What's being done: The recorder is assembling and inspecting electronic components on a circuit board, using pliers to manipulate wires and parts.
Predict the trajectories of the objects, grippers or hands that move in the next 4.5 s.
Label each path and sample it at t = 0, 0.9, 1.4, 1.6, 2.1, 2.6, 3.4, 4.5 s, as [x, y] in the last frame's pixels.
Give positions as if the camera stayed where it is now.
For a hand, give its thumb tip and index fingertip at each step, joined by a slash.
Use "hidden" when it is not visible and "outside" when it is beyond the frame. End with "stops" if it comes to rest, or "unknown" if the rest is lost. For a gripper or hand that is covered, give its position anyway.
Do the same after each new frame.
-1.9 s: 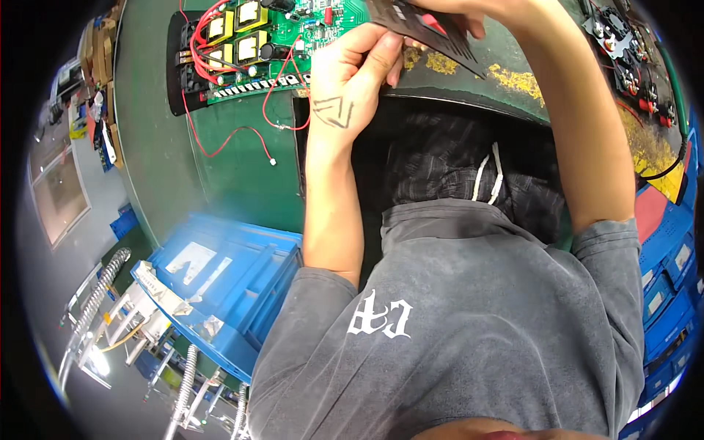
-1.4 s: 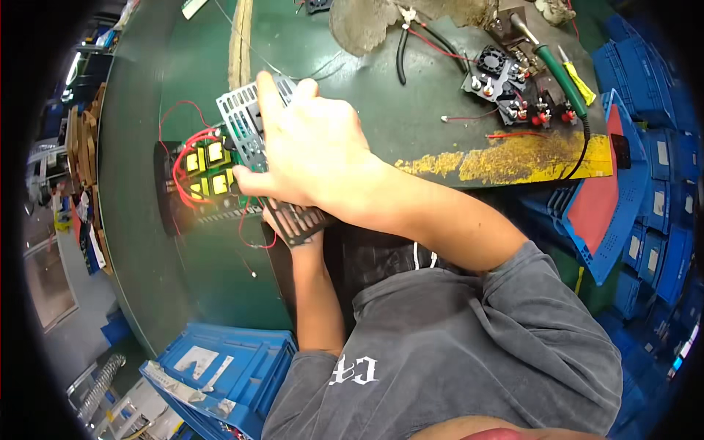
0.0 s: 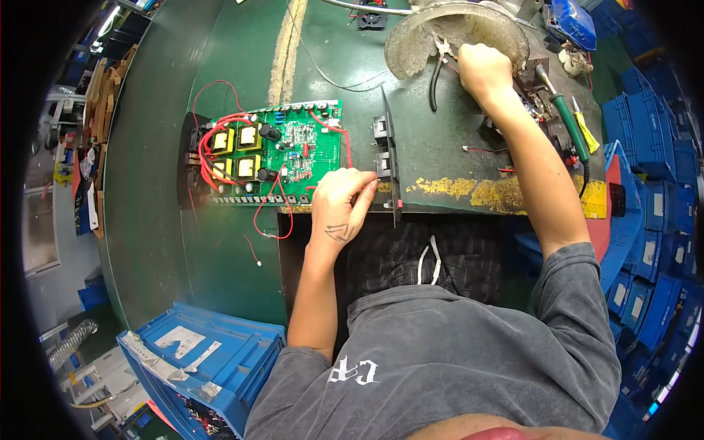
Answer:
black vented end panel with sockets and red switch: [389, 154] [375, 139] [311, 129] [290, 135] [278, 140] [284, 148] [292, 150] [296, 145]
black-handled pliers: [447, 62] [495, 34] [466, 189] [417, 237] [360, 174] [354, 174] stops
thick red wire with metal terminal: [312, 188] [354, 175] [342, 173] [337, 172] [323, 169] [324, 169] hidden hidden
left hand: [374, 183]/[372, 179] [368, 172]/[362, 167] [326, 145]/[329, 146] [308, 153]/[314, 145] [304, 156]/[309, 131] [311, 161]/[311, 131] [319, 169]/[316, 131] [309, 155]/[320, 131]
right hand: [464, 60]/[469, 62] [491, 66]/[498, 58] [491, 220]/[457, 212] [427, 291]/[406, 246] [364, 205]/[360, 181] [356, 203]/[356, 182] [352, 207]/[355, 182] [355, 199]/[351, 153]

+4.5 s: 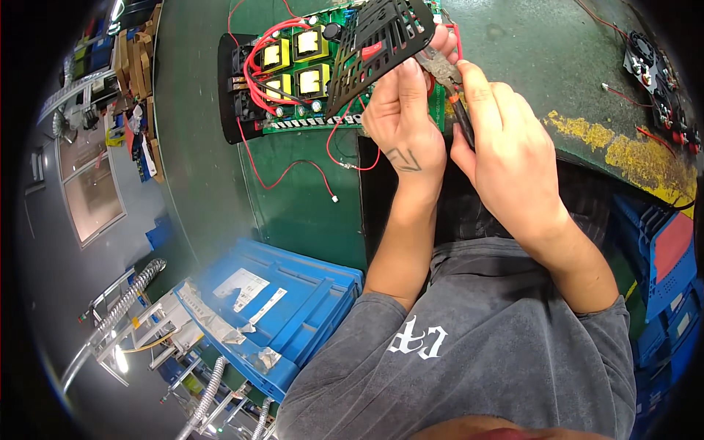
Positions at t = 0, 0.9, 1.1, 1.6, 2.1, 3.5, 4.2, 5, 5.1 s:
black vented end panel with sockets and red switch: [380, 46] [401, 24] [404, 24] [384, 35] [386, 30] [367, 35] [349, 39] [365, 38] [366, 38]
black-handled pliers: [456, 95] [473, 92] [474, 90] [465, 88] [461, 86] [451, 85] [436, 93] [463, 84] [464, 84]
thick red wire with metal terminal: hidden [436, 90] [437, 90] [439, 81] [436, 78] [425, 78] [428, 77] stops
left hand: [402, 58]/[413, 28] [410, 48]/[424, 29] [413, 48]/[427, 31] [409, 48]/[417, 26] [400, 45]/[413, 27] [387, 41]/[409, 28] [378, 41]/[407, 33] [390, 43]/[411, 26] [391, 43]/[413, 26]
right hand: [466, 124]/[464, 61] [477, 126]/[446, 77] [484, 119]/[448, 77] [475, 122]/[466, 55] [472, 120]/[464, 55] [461, 117]/[452, 50] [450, 123]/[438, 63] [489, 116]/[463, 45] [489, 116]/[464, 46]

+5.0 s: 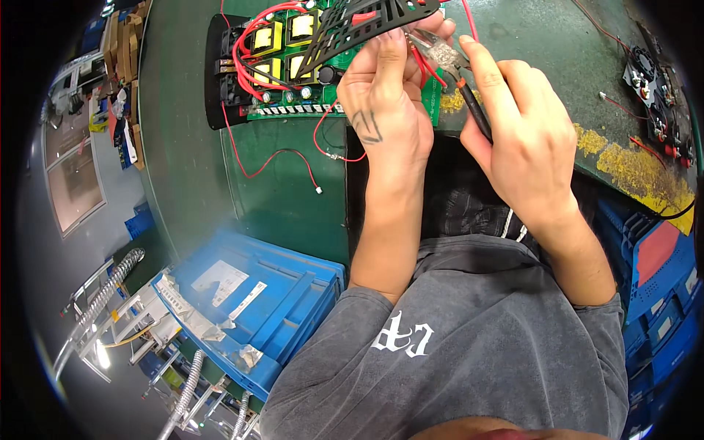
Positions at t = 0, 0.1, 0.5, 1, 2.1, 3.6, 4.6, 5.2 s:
black vented end panel with sockets and red switch: [366, 24] [367, 24] [371, 20] [377, 8] [362, 14] [366, 20] [360, 22] [436, 9]
black-handled pliers: [463, 79] [464, 79] [456, 79] [447, 60] [452, 79] [460, 71] [453, 87] [530, 87]
thick red wire with metal terminal: [430, 69] [431, 69] [431, 66] [430, 63] [424, 73] [428, 64] [420, 67] [439, 50]
left hand: [392, 31]/[415, 17] [394, 31]/[417, 17] [392, 29]/[415, 18] [392, 24]/[425, 20] [379, 27]/[408, 25] [385, 24]/[420, 12] [381, 25]/[415, 15] [438, 41]/[448, 30]
right hand: [485, 113]/[468, 41] [485, 113]/[469, 42] [482, 107]/[467, 42] [482, 92]/[465, 36] [467, 105]/[451, 40] [480, 97]/[458, 31] [469, 124]/[451, 63] [513, 65]/outside

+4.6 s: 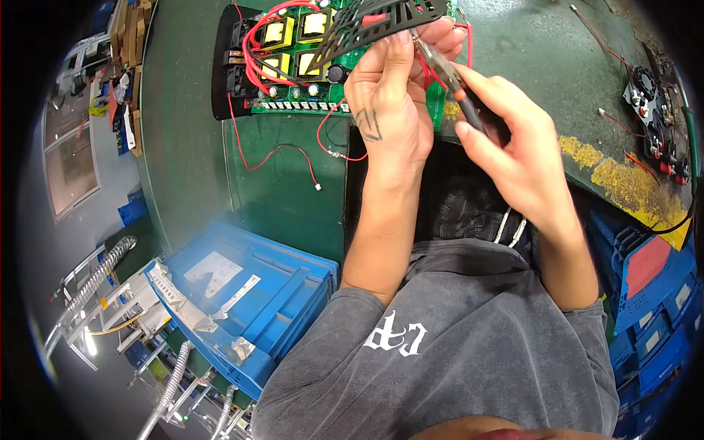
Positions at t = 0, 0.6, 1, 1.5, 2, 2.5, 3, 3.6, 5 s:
black vented end panel with sockets and red switch: [376, 23] [452, 17] [472, 18] [476, 21] [464, 52] [503, 62] [471, 112] [508, 103] [355, 39]
black-handled pliers: [461, 95] [537, 102] [537, 102] [537, 102] hidden hidden hidden hidden [516, 140]
thick red wire with metal terminal: [430, 73] [450, 57] [464, 47] [460, 74] hidden hidden hidden hidden [418, 70]
left hand: [396, 28]/[430, 21] [450, 49]/[461, 38] [461, 47]/[467, 37] [478, 57]/[473, 51] [460, 60]/[461, 55] [503, 90]/[493, 91] [473, 141]/[492, 127] [497, 122]/[474, 137] [365, 47]/[411, 6]
right hand: [473, 132]/[460, 71] [522, 79]/[533, 15] [479, 43]/outside [528, 60]/[511, 27] [501, 70]/[459, 23] [508, 122]/[516, 62] [483, 173]/[426, 29] [480, 157]/[445, 14] [532, 185]/[542, 115]

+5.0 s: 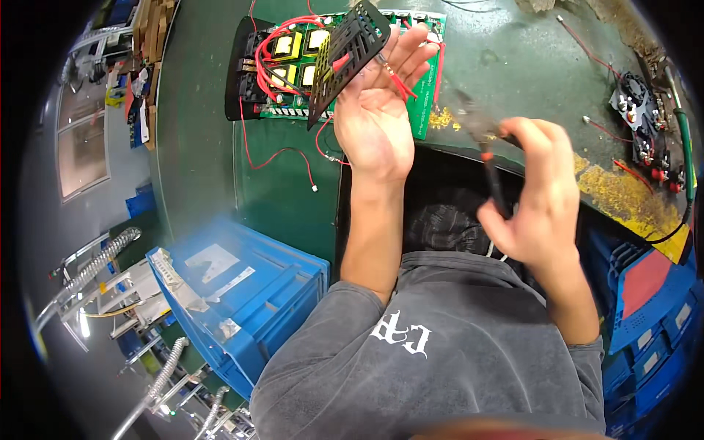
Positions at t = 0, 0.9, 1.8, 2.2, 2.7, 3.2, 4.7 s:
black vented end panel with sockets and red switch: [347, 57] [350, 65] [338, 59] [317, 42] [327, 40] [330, 34] [443, 123]
black-handled pliers: [491, 145] [415, 110] [446, 131] [524, 104] [512, 98] stops
thick red wire with metal terminal: [400, 84] [384, 90] [405, 98] [413, 101] [413, 101] [415, 100] hidden
left hand: [352, 65]/[397, 28] [344, 69]/[399, 37] [359, 50]/[389, 31] [333, 54]/[374, 42] [278, 57]/[350, 71] [275, 52]/[343, 51] [354, 193]/[377, 124]
right hand: [509, 188]/[511, 119] [443, 177]/[432, 93] [462, 200]/[447, 118] [528, 152]/[541, 92] [508, 110]/[513, 67] [448, 76]/[441, 61] [569, 147]/[607, 96]

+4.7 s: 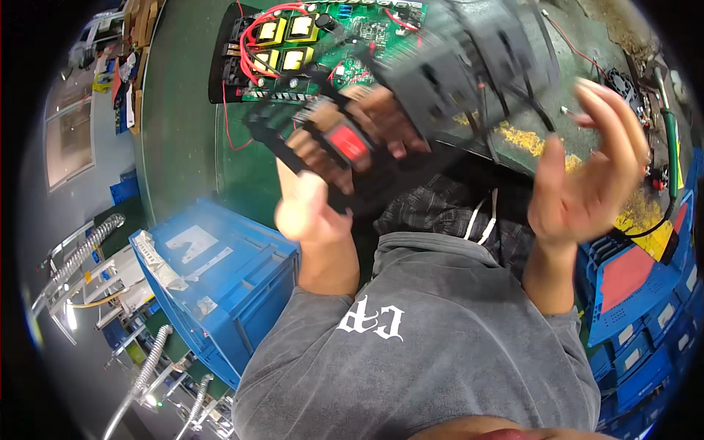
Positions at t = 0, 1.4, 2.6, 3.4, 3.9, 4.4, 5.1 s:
black vented end panel with sockets and red switch: [407, 104] [561, 171] [525, 96] [466, 69] [465, 74] [472, 74] [464, 70]
left hand: [317, 169]/[345, 106] [481, 164]/[499, 141] [395, 144]/[398, 114] [430, 108]/[430, 97] [426, 106]/[432, 91] [432, 109]/[434, 97] [431, 103]/[432, 86]
right hand: [538, 130]/[578, 81] [574, 129]/[629, 60] [557, 82]/[489, 68] [467, 28]/[445, 34] [456, 26]/[445, 16] [460, 24]/[450, 12] [446, 19]/[444, 6]

